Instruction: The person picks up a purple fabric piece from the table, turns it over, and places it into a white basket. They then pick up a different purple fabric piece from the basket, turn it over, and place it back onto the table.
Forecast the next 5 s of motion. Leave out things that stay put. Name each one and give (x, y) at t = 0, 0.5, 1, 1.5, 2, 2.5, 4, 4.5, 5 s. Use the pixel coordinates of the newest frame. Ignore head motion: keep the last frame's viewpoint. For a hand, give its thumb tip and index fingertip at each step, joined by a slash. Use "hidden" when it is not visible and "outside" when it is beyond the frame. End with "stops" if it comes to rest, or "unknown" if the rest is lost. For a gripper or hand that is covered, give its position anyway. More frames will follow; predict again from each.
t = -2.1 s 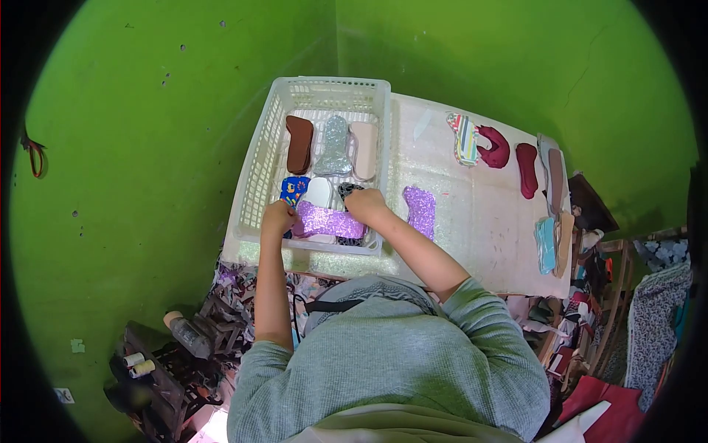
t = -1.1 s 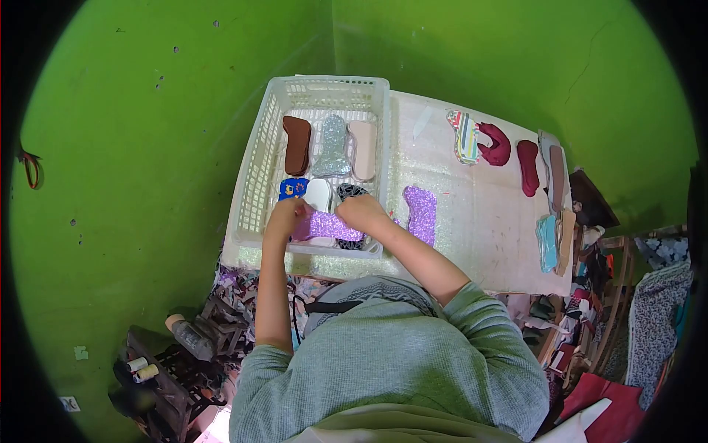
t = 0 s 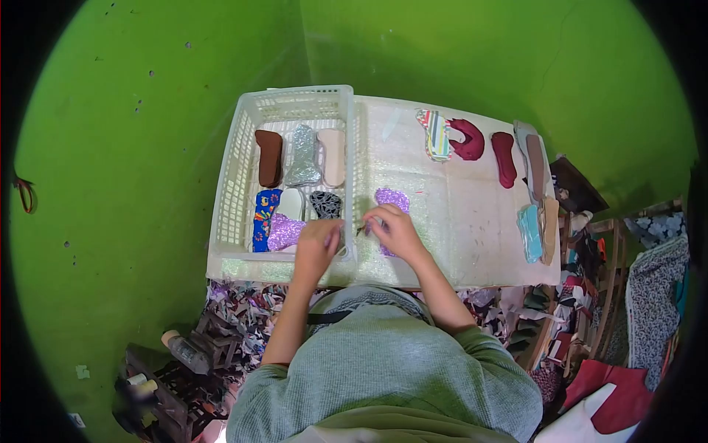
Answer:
purple glitter fabric piece: (394, 205) (394, 205) (394, 205) (396, 216) (403, 219) (408, 232) (396, 217) (376, 214) (350, 209)
left hand: (333, 230)/(338, 220) (399, 257)/(404, 250) (400, 254)/(403, 242) (400, 240)/(400, 236) (417, 246)/(417, 240) (411, 227)/(410, 224) (371, 215)/(371, 202) (345, 214)/(346, 202) (307, 208)/(310, 201)
right hand: (374, 222)/(370, 217) (429, 245)/(426, 240) (425, 250)/(421, 246) (416, 241)/(413, 237) (411, 226)/(404, 222) (420, 241)/(409, 228) (425, 220)/(423, 214) (405, 215)/(404, 207) (376, 208)/(375, 200)

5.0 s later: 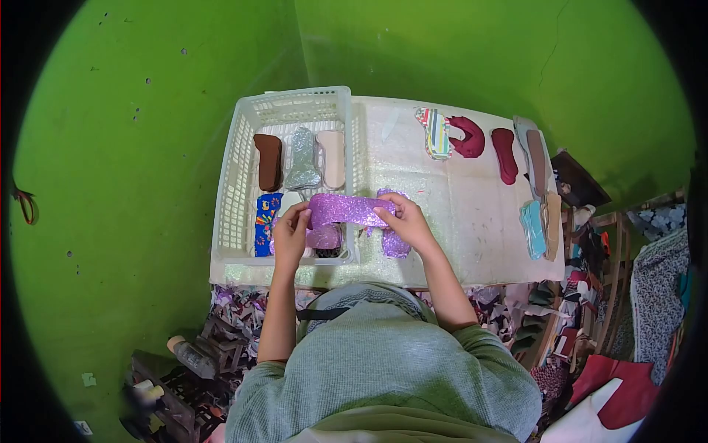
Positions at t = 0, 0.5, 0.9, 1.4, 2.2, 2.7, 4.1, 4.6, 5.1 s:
purple glitter fabric piece: (351, 210) (299, 217) (301, 232) (301, 235) (298, 235) (299, 237) (330, 238) stops
purple glitter fabric piece: (395, 237) (395, 237) (395, 237) (395, 237) (395, 237) (395, 237) (395, 237) (413, 219) (416, 223)
left hand: (308, 212)/(310, 204) (269, 218)/(267, 208) (270, 231)/(271, 223) (270, 234)/(271, 225) (283, 233)/(288, 228) (284, 231)/(286, 226) (398, 255)/(402, 242) (401, 249)/(403, 242) (405, 242)/(398, 239)
right hand: (377, 210)/(375, 201) (326, 212)/(325, 208) (328, 215)/(328, 216) (329, 219)/(330, 220) (323, 230)/(326, 230) (325, 231)/(324, 232) (431, 242)/(428, 237) (421, 237)/(420, 238) (413, 231)/(404, 223)

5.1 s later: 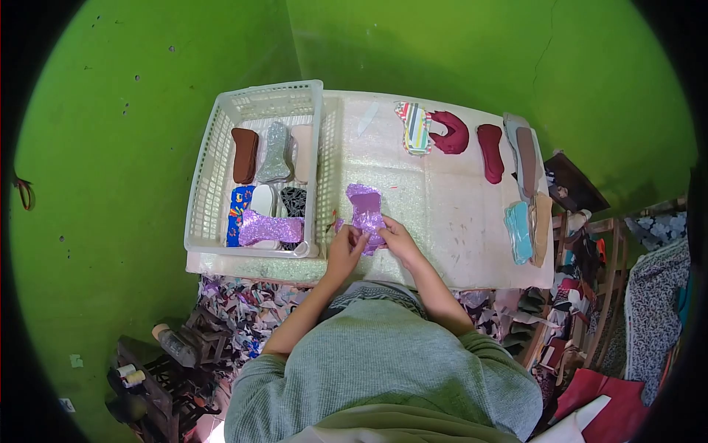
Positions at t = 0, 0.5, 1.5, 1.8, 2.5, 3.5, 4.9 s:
purple glitter fabric piece: (367, 218) (371, 224) (360, 210) (320, 203) (270, 225) stops
left hand: (368, 239)/(362, 235) (373, 223)/(374, 222) (323, 204)/(322, 201) (278, 206)/(277, 204) (241, 230)/(236, 225) (237, 228)/(239, 228) (269, 217)/(268, 211)
right hand: (378, 228)/(370, 219) (385, 238)/(377, 226) (389, 217)/(386, 214) (356, 207)/(356, 203) (286, 211)/(293, 212) (294, 212)/(298, 218) (297, 219)/(292, 214)

